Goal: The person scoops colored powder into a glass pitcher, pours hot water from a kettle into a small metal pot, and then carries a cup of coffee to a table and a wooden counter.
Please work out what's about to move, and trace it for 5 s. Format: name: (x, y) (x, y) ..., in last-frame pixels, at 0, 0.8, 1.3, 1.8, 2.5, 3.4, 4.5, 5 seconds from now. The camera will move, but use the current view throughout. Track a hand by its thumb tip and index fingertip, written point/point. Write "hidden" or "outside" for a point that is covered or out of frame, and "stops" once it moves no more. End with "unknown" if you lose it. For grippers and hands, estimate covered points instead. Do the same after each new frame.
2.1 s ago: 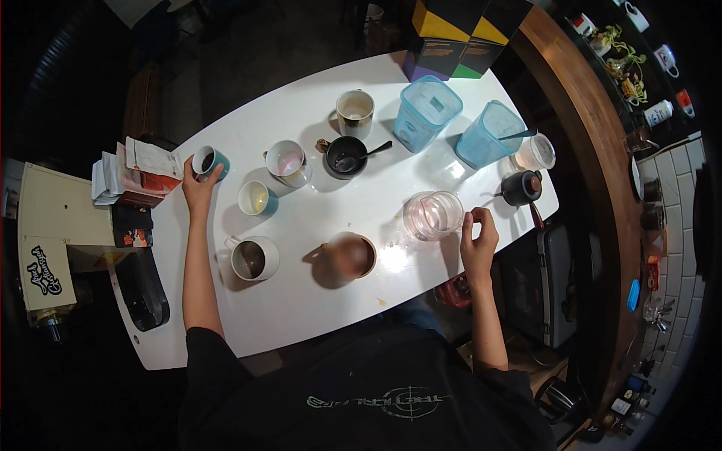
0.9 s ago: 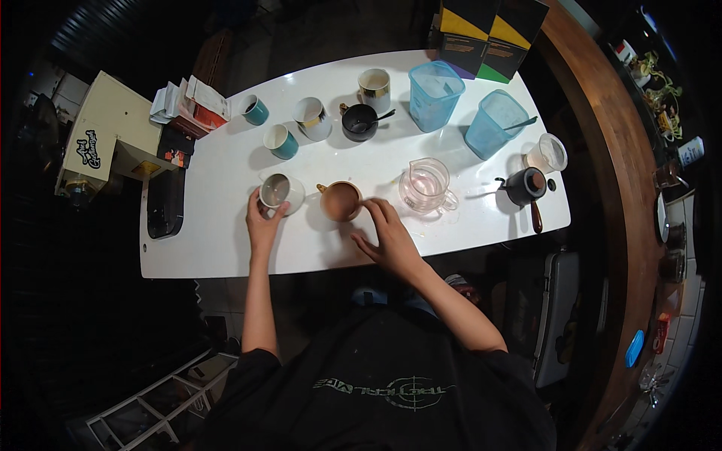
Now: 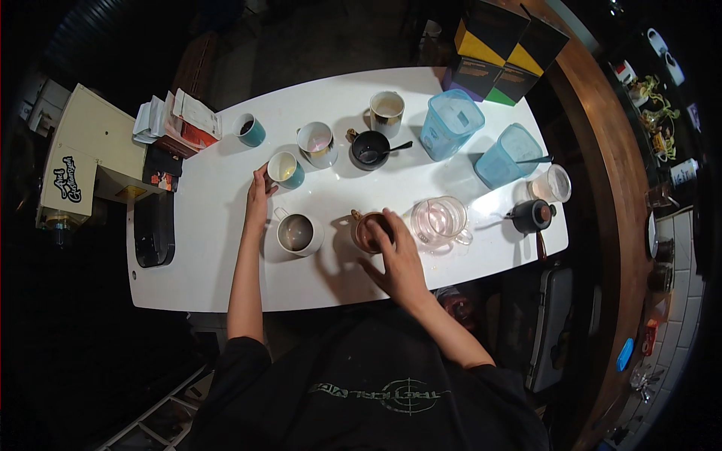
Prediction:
left hand: (255, 171)/(268, 161) (315, 390)/(303, 389) (333, 429)/(317, 418) (249, 406)/(249, 403) (127, 335)/(129, 335) (106, 241)/(107, 244) (130, 162)/(130, 167) (145, 129)/(144, 132)
right hand: (367, 260)/(372, 221) (361, 334)/(363, 326) (236, 365)/(242, 361) (173, 360)/(178, 356) (108, 307)/(113, 307) (98, 249)/(104, 251) (103, 186)/(107, 187) (123, 144)/(126, 146)

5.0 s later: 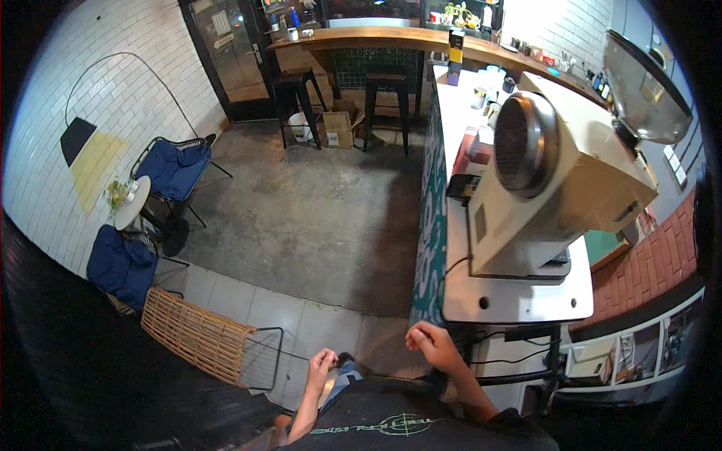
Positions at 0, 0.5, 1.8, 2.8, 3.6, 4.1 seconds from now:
teal cup of black coffee: (482, 136) (482, 136) (484, 142) (419, 85) (266, 99) (201, 118)
left hand: (332, 353)/(334, 361) (293, 285)/(294, 294) (378, 116)/(373, 120) (365, 103)/(363, 108) (233, 141)/(235, 145) (191, 155)/(194, 157)
right hand: (413, 332)/(408, 338) (361, 277)/(360, 278) (470, 150)/(493, 166) (414, 100)/(428, 95) (267, 111)/(269, 101) (205, 127)/(204, 121)

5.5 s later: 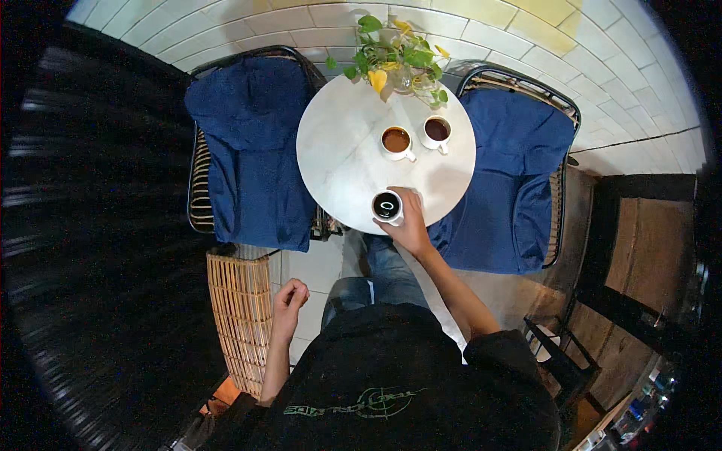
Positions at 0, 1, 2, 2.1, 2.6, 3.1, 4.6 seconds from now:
teal cup of black coffee: (387, 206) (355, 154) (359, 149) stops
left hand: (304, 285)/(303, 298) (298, 249)/(299, 260) (311, 279)/(304, 292) (318, 292)/(307, 303) (421, 363)/(402, 363) (514, 424)/(504, 423) (578, 420)/(574, 421)
right hand: (380, 220)/(391, 189) (354, 170)/(361, 144) (380, 254)/(385, 252) (390, 285)/(395, 283) (441, 385)/(441, 381) (481, 448)/(480, 446) (576, 450)/(574, 447)

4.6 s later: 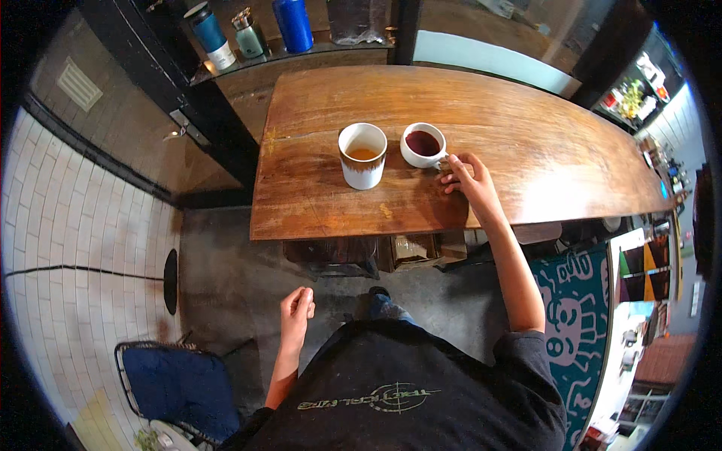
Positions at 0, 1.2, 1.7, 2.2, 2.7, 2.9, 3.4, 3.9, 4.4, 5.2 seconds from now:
short white teacup with gold handle: (423, 145) (431, 166) (373, 279) (319, 323) (337, 283) (346, 269) (343, 243) (343, 242) (338, 264) (326, 324)
left hand: (309, 288)/(306, 306) (324, 284)/(323, 300) (292, 322)/(291, 337) (269, 371)/(274, 377) (300, 380)/(303, 384) (310, 381)/(313, 384) (316, 376)/(318, 380) (315, 372)/(318, 378) (319, 376)/(322, 380) (277, 371)/(287, 364)
right hand: (453, 156)/(450, 156) (455, 181)/(453, 191) (406, 293)/(403, 292) (341, 330)/(340, 330) (349, 289)/(350, 291) (357, 273)/(357, 274) (354, 247)/(358, 246) (342, 237)/(352, 236) (349, 248)/(355, 245) (342, 329)/(345, 339)

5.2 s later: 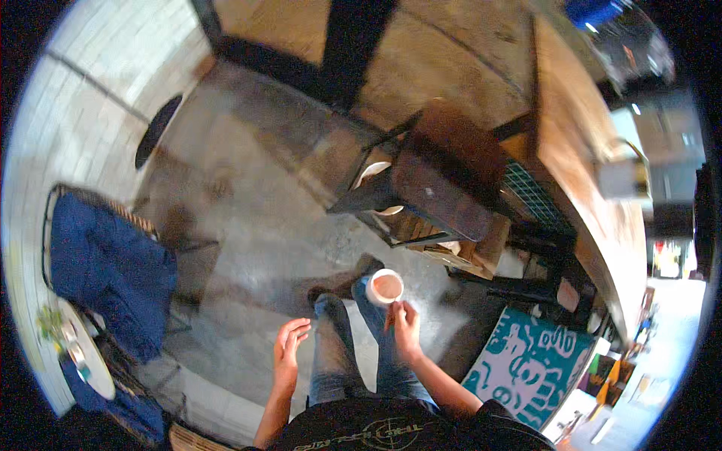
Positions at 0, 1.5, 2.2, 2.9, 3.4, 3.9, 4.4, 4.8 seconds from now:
short white teacup with gold handle: (385, 288) outside (548, 432) (548, 428) (553, 432) stops
left hand: (292, 330)/(304, 321) (537, 424)/(526, 427) (562, 405)/(546, 412) (560, 410)/(545, 417) (533, 443)/(530, 441) outside outside outside
right hand: (397, 301)/(389, 313) outside (541, 434)/(537, 432) (542, 430)/(536, 429) outside outside outside outside

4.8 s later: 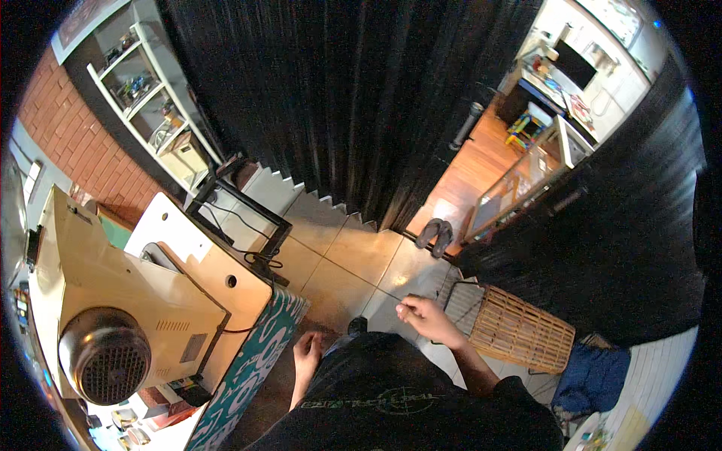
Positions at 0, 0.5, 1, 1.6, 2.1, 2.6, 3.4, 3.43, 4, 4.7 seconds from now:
left hand: (316, 335)/(322, 338) (328, 237)/(333, 239) (302, 198)/(309, 202) (234, 181)/(246, 183) (182, 154)/(194, 154) (153, 164)/(162, 162) (110, 249)/(114, 244) (108, 254)/(112, 248) (80, 313)/(81, 308) (94, 407)/(102, 405)
right hand: (398, 310)/(402, 317) (361, 173)/(365, 177) (287, 109)/(287, 113) (204, 112)/(207, 116) (160, 123)/(165, 123) (132, 141)/(137, 141) (80, 233)/(84, 232) (79, 237)/(83, 236) (60, 290)/(63, 289) (60, 343)/(63, 342)

